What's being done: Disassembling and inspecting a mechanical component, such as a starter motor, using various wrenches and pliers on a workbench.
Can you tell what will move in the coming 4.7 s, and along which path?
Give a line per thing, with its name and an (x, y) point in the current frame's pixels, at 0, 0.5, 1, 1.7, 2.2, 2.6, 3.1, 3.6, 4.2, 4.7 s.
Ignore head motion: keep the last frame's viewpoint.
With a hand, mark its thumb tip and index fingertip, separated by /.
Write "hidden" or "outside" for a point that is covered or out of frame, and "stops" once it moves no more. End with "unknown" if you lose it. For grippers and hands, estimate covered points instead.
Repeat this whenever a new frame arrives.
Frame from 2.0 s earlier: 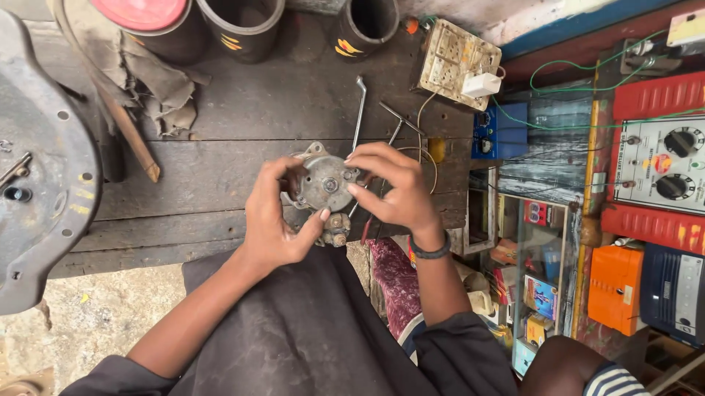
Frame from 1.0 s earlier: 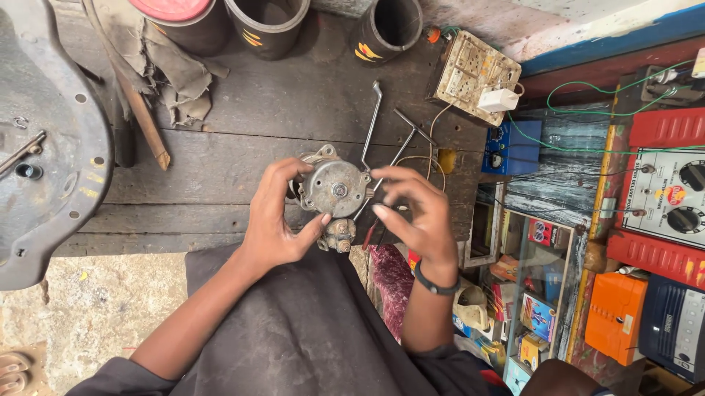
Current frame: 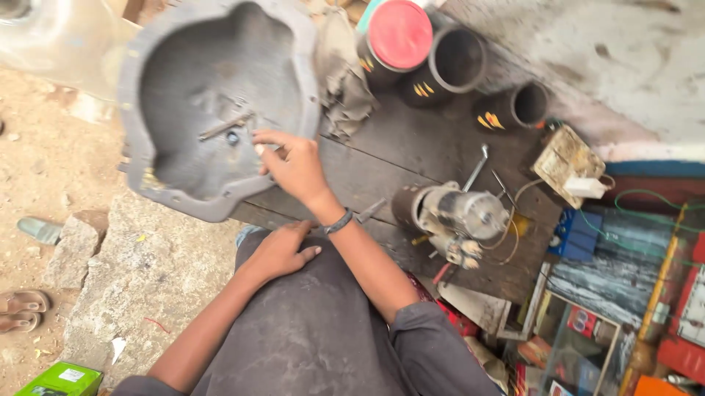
cylindrical starter motor housing with end cap: (476, 215) (476, 215) (476, 215) (476, 215) (476, 215) (476, 215) (476, 215) (469, 226) (458, 223) (475, 225)
grey-brown cloth rag: (344, 82) (344, 82) (340, 79) (319, 139) (331, 158) (335, 162) (333, 158) (398, 169) stops
left hand: (318, 253)/(314, 227) (296, 233)/(294, 212) (318, 193)/(316, 151) (314, 172)/(328, 160) (313, 179)/(320, 170) (311, 187)/(326, 172) (325, 195)/(330, 179) (456, 252)/(469, 197) (449, 243)/(454, 196) (465, 249)/(470, 194)
right hand: (261, 150)/(256, 140) (290, 176)/(286, 165) (328, 130)/(350, 109) (310, 179)/(314, 181) (340, 217)/(338, 218) (354, 221)/(358, 226) (447, 270)/(451, 270) (497, 253)/(505, 225) (483, 245)/(476, 206) (507, 248)/(493, 210)

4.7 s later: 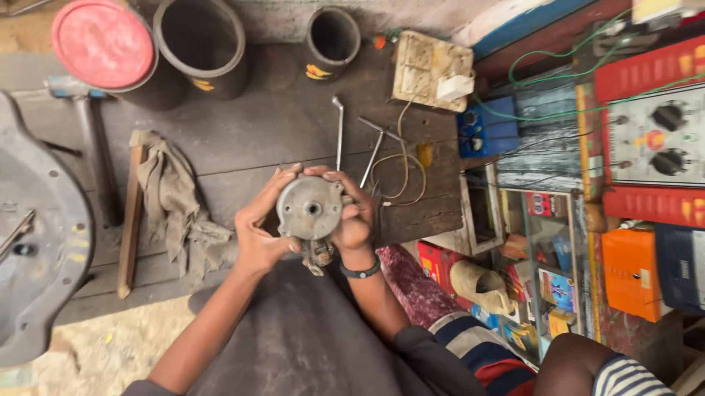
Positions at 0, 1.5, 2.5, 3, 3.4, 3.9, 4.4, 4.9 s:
cylindrical starter motor housing with end cap: (310, 208) (332, 186) (340, 200) (329, 209) (321, 202) (330, 210) (339, 224) (337, 232)
left hand: (303, 248)/(295, 172) (355, 169)/(310, 120) (330, 171)/(324, 147) (322, 204)/(320, 154) (310, 189)/(319, 157) (323, 225)/(320, 155) (333, 264)/(334, 168) (327, 260)/(337, 183)
right hand: (356, 213)/(327, 175) (414, 149)/(359, 107) (379, 175)/(320, 178) (366, 185)/(314, 184) (352, 189)/(307, 191) (370, 184)/(311, 189) (386, 201)/(333, 195) (382, 209)/(327, 216)

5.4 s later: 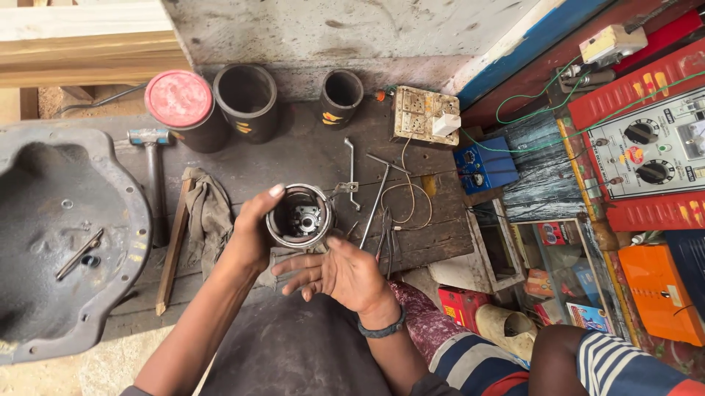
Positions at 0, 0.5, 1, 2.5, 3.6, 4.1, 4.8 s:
cylindrical starter motor housing with end cap: (298, 216) (317, 268) (268, 301) (342, 297) (278, 302) (294, 292) (276, 287)
left hand: (278, 193)/(304, 200) (303, 291)/(313, 223) (285, 346)/(223, 273) (294, 352)/(286, 331) (248, 307)/(304, 284) (270, 291)/(314, 252) (254, 288)/(303, 249)
right hand: (339, 230)/(291, 236) (350, 256)/(313, 250) (280, 329)/(276, 237) (369, 254)/(359, 240) (296, 352)/(326, 299) (291, 348)/(374, 305) (265, 337)/(321, 284)

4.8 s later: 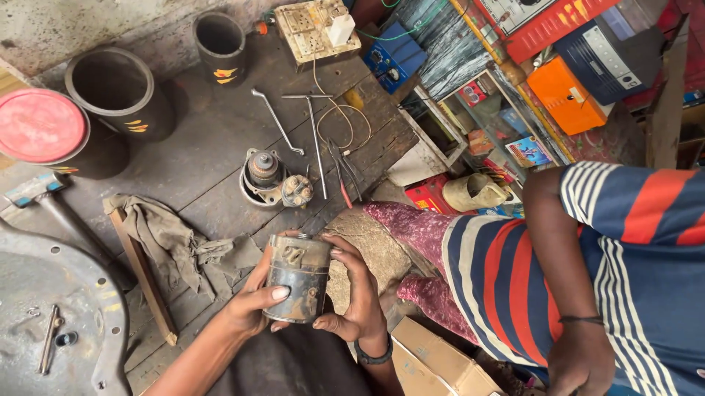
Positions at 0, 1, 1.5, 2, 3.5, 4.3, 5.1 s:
cylindrical starter motor housing with end cap: (297, 278) (298, 284) (295, 284) (291, 292) (227, 302) (206, 312) (209, 284)
pliers with red handle: (344, 173) (344, 173) (344, 173) (344, 173) (344, 173) (338, 174) (261, 278)
left hand: (279, 292)/(296, 233) (274, 271)/(306, 255) (271, 270)/(303, 257) (267, 280)/(303, 260) (261, 332)/(226, 275) (241, 338)/(205, 278) (241, 308)/(201, 256)
right hand: (320, 324)/(335, 249) (313, 333)/(327, 263) (311, 332)/(327, 264) (315, 323)/(319, 253) (249, 300)/(239, 260) (334, 187)/(353, 180) (307, 305)/(280, 278)

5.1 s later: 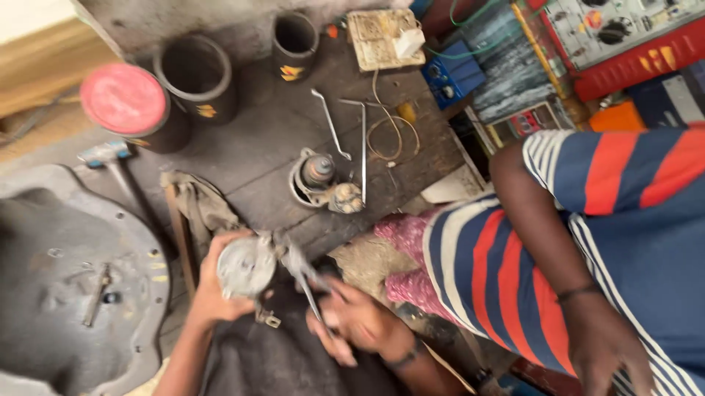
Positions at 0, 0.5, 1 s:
pliers with red handle: (305, 277) (301, 274) (329, 262)

